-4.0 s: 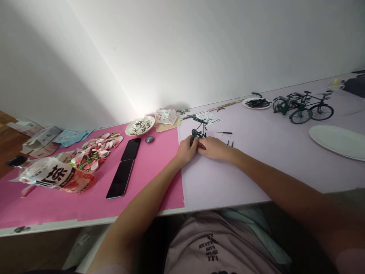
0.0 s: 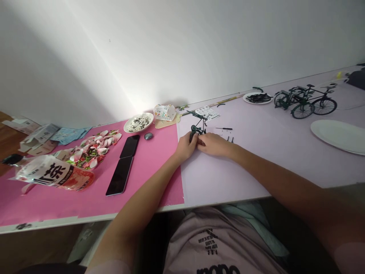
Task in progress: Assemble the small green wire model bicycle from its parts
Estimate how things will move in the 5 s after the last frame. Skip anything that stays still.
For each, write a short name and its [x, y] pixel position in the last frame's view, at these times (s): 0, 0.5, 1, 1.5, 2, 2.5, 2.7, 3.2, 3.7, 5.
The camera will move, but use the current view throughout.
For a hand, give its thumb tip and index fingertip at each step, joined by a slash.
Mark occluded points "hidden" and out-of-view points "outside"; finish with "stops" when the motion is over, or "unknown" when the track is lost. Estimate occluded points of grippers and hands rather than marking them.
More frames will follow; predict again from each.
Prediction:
right hand: [198, 145]/[201, 149] [198, 145]/[201, 149] [197, 141]/[200, 149] stops

